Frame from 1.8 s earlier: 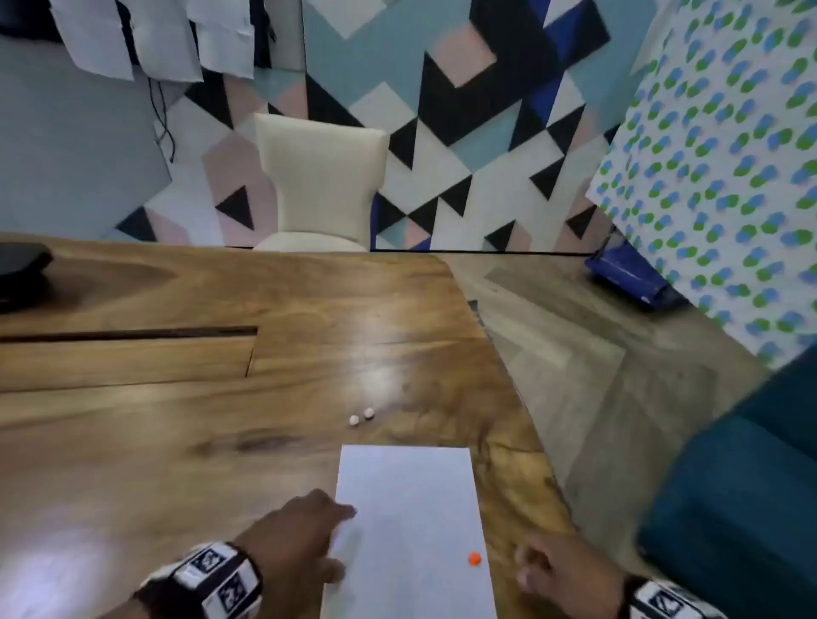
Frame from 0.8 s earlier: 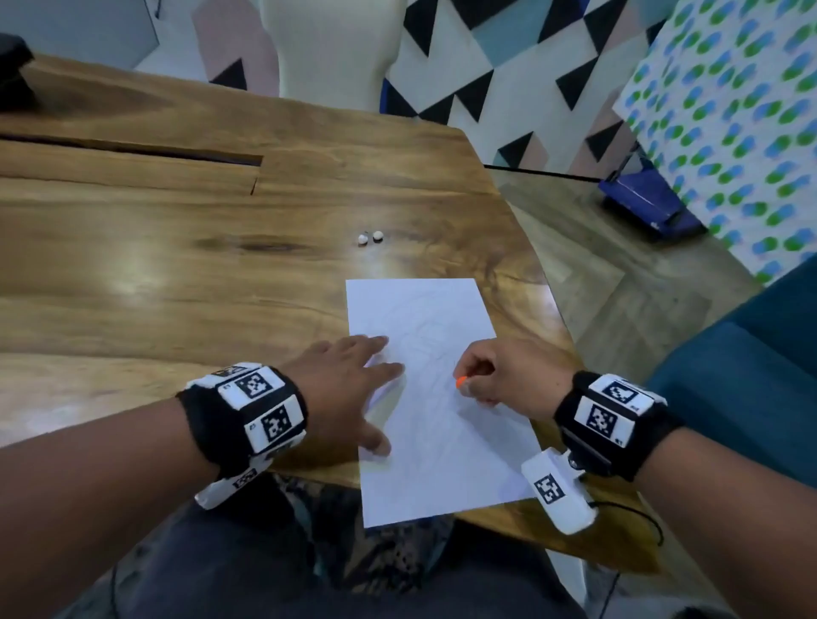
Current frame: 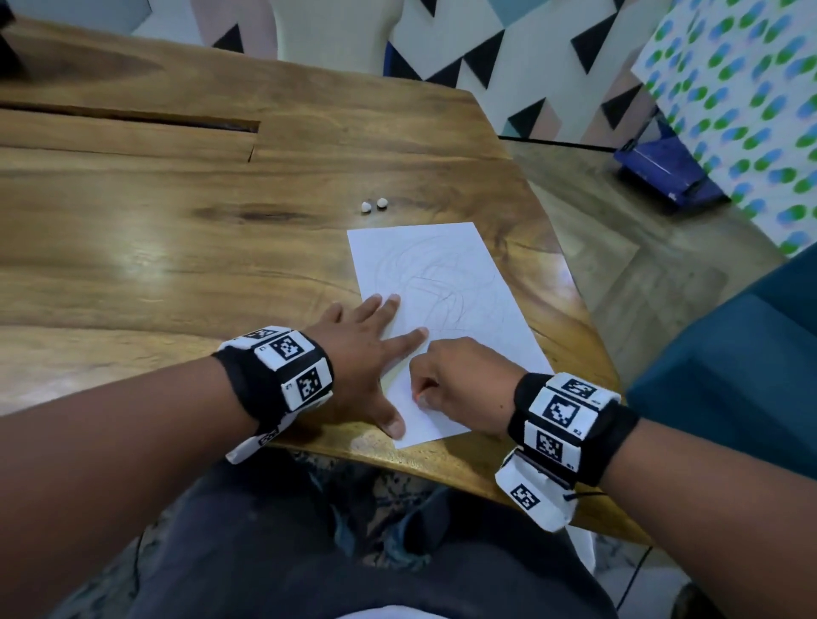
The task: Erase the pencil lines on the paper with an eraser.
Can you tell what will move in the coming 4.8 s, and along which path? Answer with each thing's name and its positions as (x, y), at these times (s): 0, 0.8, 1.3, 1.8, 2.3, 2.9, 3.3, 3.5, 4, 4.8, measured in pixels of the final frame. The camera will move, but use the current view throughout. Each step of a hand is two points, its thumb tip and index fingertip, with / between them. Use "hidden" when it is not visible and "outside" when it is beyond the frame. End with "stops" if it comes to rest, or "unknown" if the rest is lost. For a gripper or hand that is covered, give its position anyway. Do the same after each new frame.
left hand: (402, 431)/(424, 323) (403, 433)/(421, 318) (415, 431)/(435, 329) (414, 434)/(435, 328) (412, 433)/(441, 328) (411, 436)/(448, 333) stops
right hand: (422, 393)/(424, 396) (409, 401)/(413, 409) (436, 384)/(436, 389) (451, 362)/(451, 369) (457, 354)/(456, 362) (461, 356)/(463, 367) (474, 351)/(475, 361) (438, 401)/(441, 406) (438, 412)/(441, 413) (487, 355)/(490, 366)

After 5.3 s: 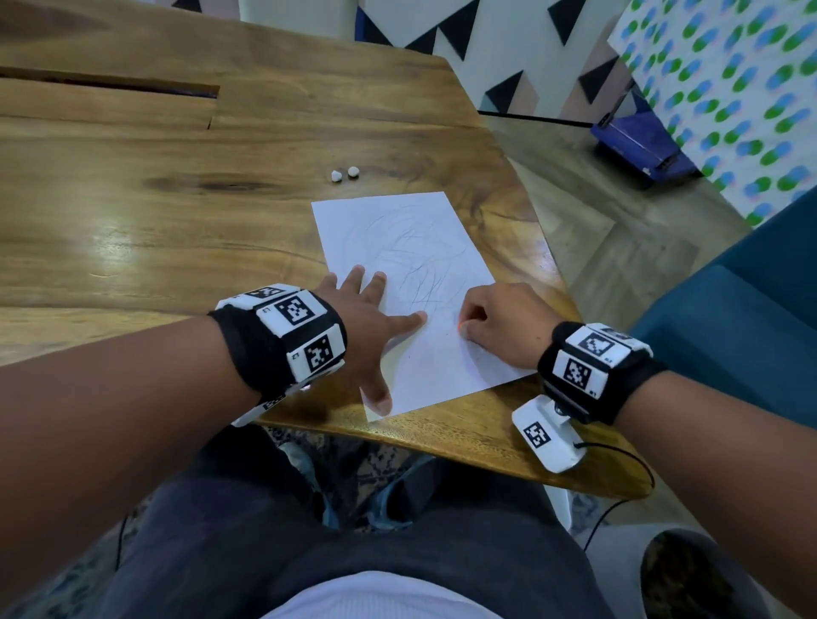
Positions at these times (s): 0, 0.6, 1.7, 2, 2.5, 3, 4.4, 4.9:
white paper sheet with pencil lines: (408, 295) (396, 303) stops
left hand: (391, 410)/(422, 307) (421, 415)/(439, 308) (413, 415)/(448, 316) (414, 416)/(450, 316) (411, 419)/(458, 320) (411, 419)/(462, 322) (444, 412)/(464, 317) (444, 412)/(463, 319)
right hand: (469, 323)/(466, 330) (429, 375)/(431, 381) (468, 336)/(467, 345) (442, 379)/(446, 386) (440, 388)/(443, 394) (442, 384)/(447, 391) (506, 320)/(506, 330) (507, 317)/(508, 326)

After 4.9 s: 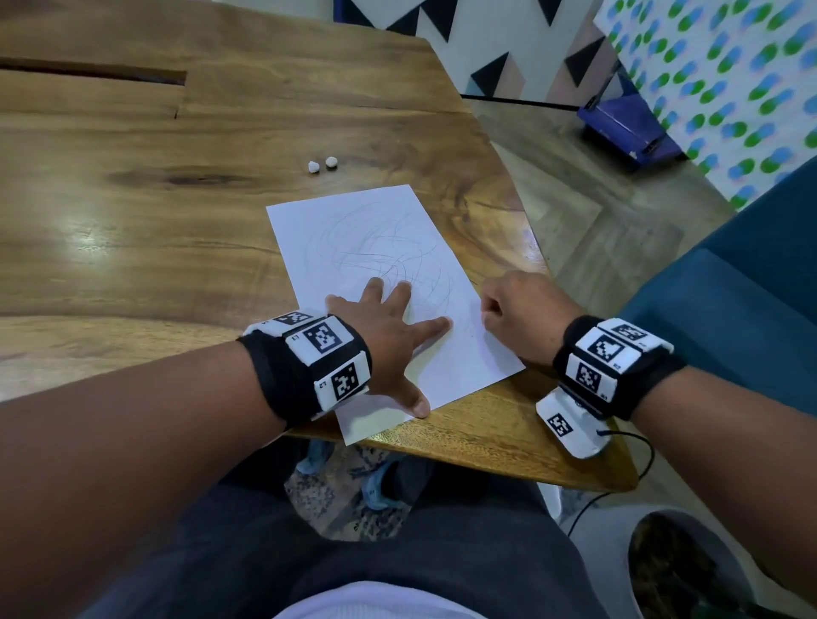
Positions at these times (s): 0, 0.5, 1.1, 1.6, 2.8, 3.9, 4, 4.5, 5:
white paper sheet with pencil lines: (377, 300) (376, 301) (359, 328) stops
left hand: (429, 412)/(448, 314) (428, 412)/(447, 314) (425, 415)/(433, 303) (422, 417)/(440, 306) (424, 416)/(441, 305) (423, 414)/(427, 298) stops
right hand: (493, 311)/(493, 320) (489, 319)/(487, 329) (470, 355)/(471, 362) (467, 335)/(474, 347) (469, 331)/(475, 340) (454, 308)/(457, 317) (439, 334)/(440, 341) (438, 330)/(441, 338) (457, 298)/(458, 305)

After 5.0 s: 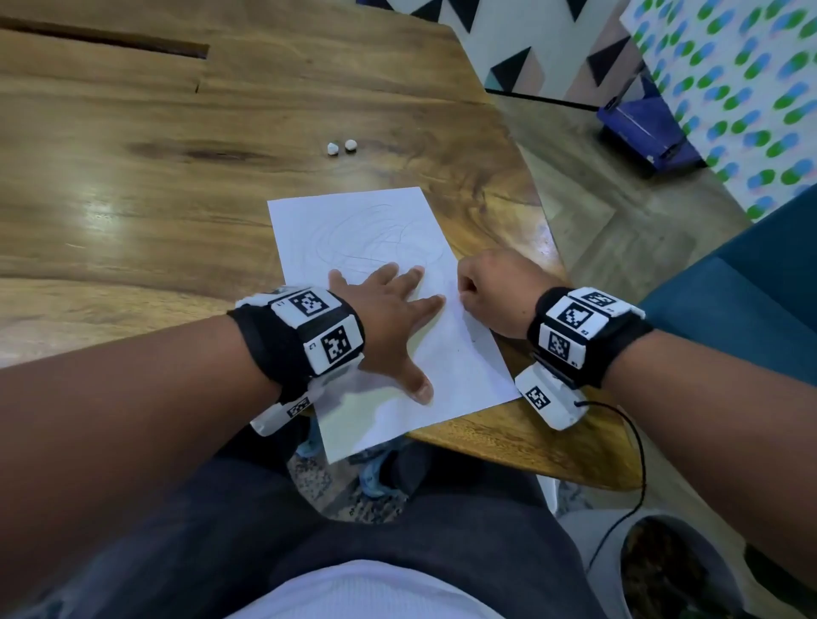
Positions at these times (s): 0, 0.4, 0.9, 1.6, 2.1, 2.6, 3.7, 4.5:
left hand: (426, 398)/(438, 292) (397, 399)/(431, 295) (395, 400)/(430, 292) (397, 398)/(423, 286) (398, 401)/(420, 286) (398, 400)/(421, 286) (359, 393)/(382, 278) (355, 396)/(394, 286)
right hand: (472, 289)/(472, 295) (437, 331)/(442, 338) (444, 326)/(452, 333) (432, 320)/(439, 329) (415, 346)/(426, 355) (410, 367)/(423, 370) (434, 310)/(439, 319) (409, 319)/(421, 328)

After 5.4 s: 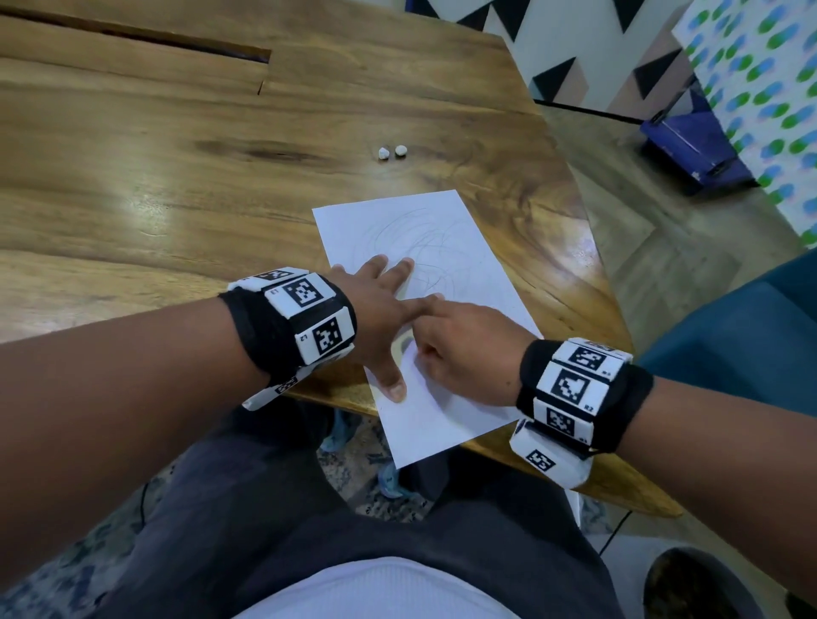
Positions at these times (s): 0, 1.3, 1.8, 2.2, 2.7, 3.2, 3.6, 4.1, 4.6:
white paper sheet with pencil lines: (423, 313) (445, 323) (453, 326) stops
left hand: (397, 397)/(440, 291) (431, 408)/(456, 295) (419, 397)/(421, 279) (416, 396)/(420, 279) (415, 396)/(418, 279) (416, 397)/(418, 280) (415, 397)/(416, 280) (415, 398)/(418, 281) (416, 397)/(423, 283)
right hand: (423, 347)/(432, 351) (469, 309)/(467, 317) (446, 353)/(459, 361) (475, 317)/(478, 327) (462, 322)/(468, 329) (445, 321)/(452, 329) (434, 307)/(438, 314) (438, 314)/(443, 319) (449, 320)/(457, 327)

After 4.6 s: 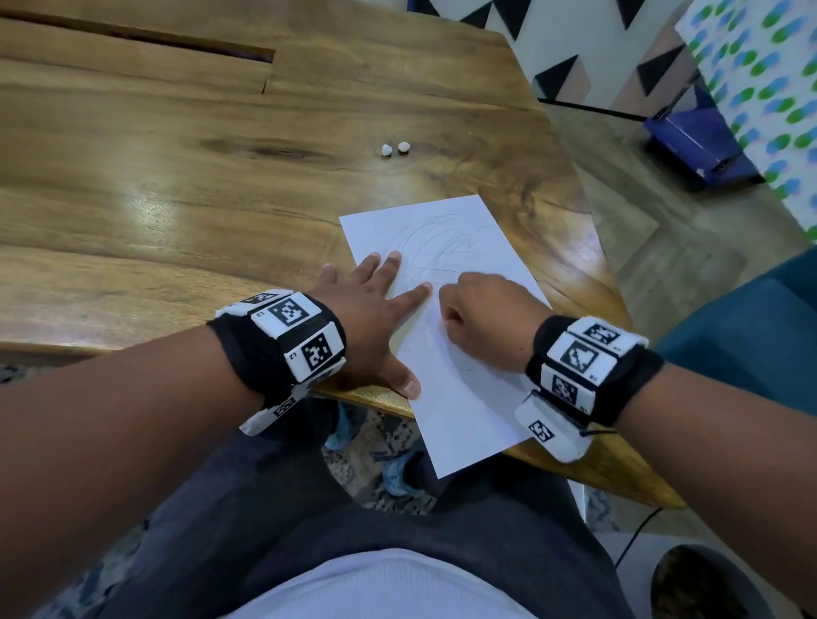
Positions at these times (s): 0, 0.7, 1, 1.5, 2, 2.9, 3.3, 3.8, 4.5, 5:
white paper sheet with pencil lines: (456, 318) (456, 319) (457, 319) (457, 276) (478, 331) stops
left hand: (420, 390)/(426, 277) (423, 403)/(421, 286) (423, 403)/(420, 287) (422, 395)/(413, 285) (425, 352)/(402, 252) (423, 358)/(401, 253) (422, 356)/(398, 251) (423, 357)/(397, 252) (422, 359)/(408, 253) (422, 359)/(408, 254)
right hand: (453, 313)/(461, 320) (424, 373)/(437, 378) (457, 314)/(462, 322) (452, 285)/(453, 294) (446, 317)/(448, 323) (407, 268)/(411, 275) (406, 283)/(409, 286) (408, 287)/(414, 292) (430, 259)/(436, 264) (453, 260)/(456, 269)

